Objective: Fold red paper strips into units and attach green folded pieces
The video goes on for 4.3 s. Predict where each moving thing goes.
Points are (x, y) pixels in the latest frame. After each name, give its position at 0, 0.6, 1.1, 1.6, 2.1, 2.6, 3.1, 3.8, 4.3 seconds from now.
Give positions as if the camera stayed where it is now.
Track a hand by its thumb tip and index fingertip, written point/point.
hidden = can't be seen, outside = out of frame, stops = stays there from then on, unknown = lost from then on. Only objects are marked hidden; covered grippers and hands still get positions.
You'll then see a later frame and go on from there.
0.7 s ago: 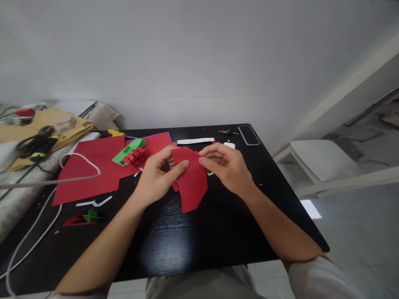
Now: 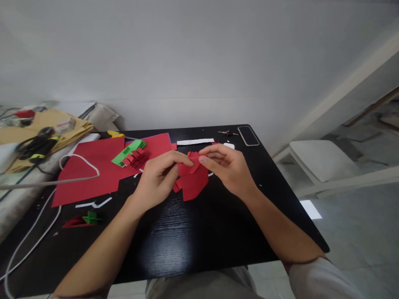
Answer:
creased red paper piece: (193, 177) (192, 178) (192, 178) (192, 182) (192, 179) (188, 169) (186, 171) (189, 177) (186, 168)
left hand: (180, 164)/(191, 165) (191, 166)/(190, 161) (191, 165)/(189, 163) (193, 165)/(190, 165) (193, 167)/(189, 162) (186, 161)/(184, 164) (186, 163)/(182, 153) (190, 168)/(187, 160) (184, 159)/(179, 153)
right hand: (199, 160)/(201, 154) (197, 163)/(197, 162) (197, 163)/(197, 160) (197, 161)/(197, 161) (195, 162)/(196, 163) (196, 162)/(200, 163) (196, 165)/(197, 165) (195, 164)/(197, 164) (194, 168)/(195, 165)

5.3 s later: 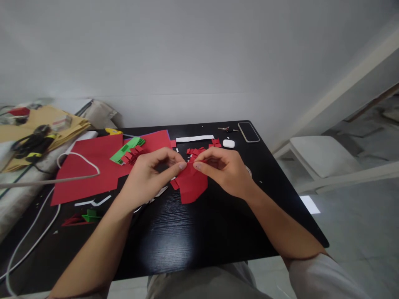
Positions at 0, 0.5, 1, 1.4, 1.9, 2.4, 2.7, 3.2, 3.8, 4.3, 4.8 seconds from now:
creased red paper piece: (191, 179) (192, 183) (192, 181) (195, 180) (199, 175) (200, 178) (199, 181) (198, 181) (201, 183) (205, 170) (202, 162)
left hand: (186, 164)/(183, 166) (189, 168)/(188, 168) (188, 165)/(187, 167) (186, 160)/(185, 164) (186, 161)/(184, 166) (190, 160)/(188, 164) (191, 161)/(189, 164) (191, 159)/(188, 165) (193, 160)/(189, 166) (190, 160)/(187, 168) (179, 152)/(179, 154)
right hand: (193, 165)/(194, 164) (191, 168)/(193, 167) (195, 160)/(194, 164) (186, 171)/(189, 170) (190, 168)/(191, 163) (189, 170)/(191, 168) (188, 173)/(189, 169) (190, 171)/(191, 172) (192, 178)/(192, 176) (196, 161)/(198, 163) (199, 153)/(198, 152)

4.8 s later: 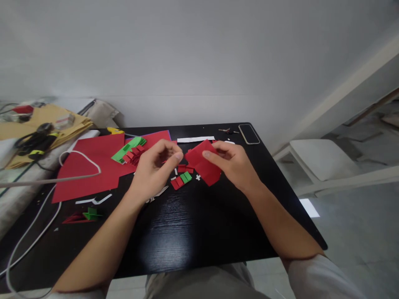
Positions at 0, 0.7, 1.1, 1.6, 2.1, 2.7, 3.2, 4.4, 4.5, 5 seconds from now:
creased red paper piece: (204, 163) (203, 162) (199, 170) (201, 173) (201, 170) (200, 171) (198, 174) (202, 175) (202, 176) (198, 166)
left hand: (182, 152)/(181, 154) (191, 169)/(190, 154) (190, 163)/(188, 161) (188, 160)/(190, 158) (186, 163)/(191, 161) (191, 164)/(191, 161) (192, 165)/(192, 165) (192, 161)/(190, 168) (191, 161)/(190, 168) (195, 163)/(191, 161)
right hand: (201, 153)/(200, 153) (204, 156)/(209, 144) (197, 162)/(199, 154) (199, 162)/(197, 156) (211, 153)/(199, 151) (197, 162)/(198, 156) (195, 164)/(197, 161) (194, 170)/(195, 162) (195, 169)/(196, 162) (193, 170)/(203, 158)

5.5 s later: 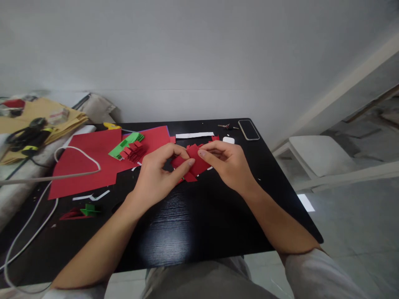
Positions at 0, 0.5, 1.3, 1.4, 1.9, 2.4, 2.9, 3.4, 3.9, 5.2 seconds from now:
creased red paper piece: (194, 162) (193, 161) (191, 169) (190, 175) (189, 178) (188, 170) (194, 163) (197, 161) (195, 169) (192, 166)
left hand: (192, 160)/(188, 161) (190, 157)/(191, 160) (187, 155)/(187, 152) (192, 156)/(190, 158) (192, 157)/(189, 164) (187, 151)/(185, 158) (183, 149)/(182, 155) (188, 157)/(188, 159) (189, 166)/(190, 156) (184, 157)/(182, 153)
right hand: (196, 153)/(196, 152) (193, 154)/(193, 150) (192, 155)/(192, 156) (189, 160)/(191, 154) (186, 165)/(194, 154) (186, 175)/(190, 157) (192, 165)/(200, 146) (193, 163)/(197, 156) (196, 163)/(196, 164) (196, 154)/(198, 159)

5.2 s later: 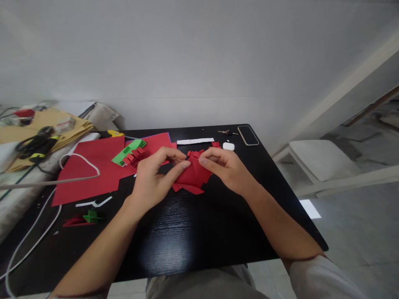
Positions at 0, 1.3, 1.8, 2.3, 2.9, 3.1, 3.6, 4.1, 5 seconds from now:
creased red paper piece: (193, 172) (196, 162) (196, 162) (195, 163) (196, 159) (195, 160) (194, 171) (196, 162) (194, 168)
left hand: (186, 163)/(184, 159) (179, 156)/(177, 152) (195, 179)/(196, 150) (187, 160)/(185, 148) (191, 166)/(179, 143) (186, 160)/(175, 145) (188, 165)/(184, 159) (180, 173)/(187, 156) (184, 168)/(188, 156)
right hand: (197, 160)/(199, 165) (203, 151)/(192, 152) (205, 155)/(196, 147) (201, 163)/(201, 144) (203, 152)/(211, 149) (203, 151)/(209, 156) (201, 161)/(199, 152) (208, 156)/(204, 144) (198, 164)/(196, 153)

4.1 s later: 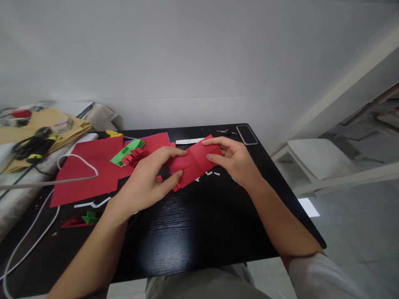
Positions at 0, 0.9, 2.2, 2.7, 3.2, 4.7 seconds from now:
creased red paper piece: (195, 161) (193, 167) (194, 168) (194, 164) (191, 169) (188, 176)
left hand: (179, 172)/(186, 155) (183, 167)/(187, 155) (188, 173)/(185, 157) (183, 161)/(183, 162) (184, 162)/(182, 166) (186, 167)/(180, 165)
right hand: (207, 155)/(203, 143) (197, 163)/(195, 152) (199, 159)/(199, 157) (202, 162)/(199, 159) (200, 167)/(195, 163) (199, 169)/(192, 167)

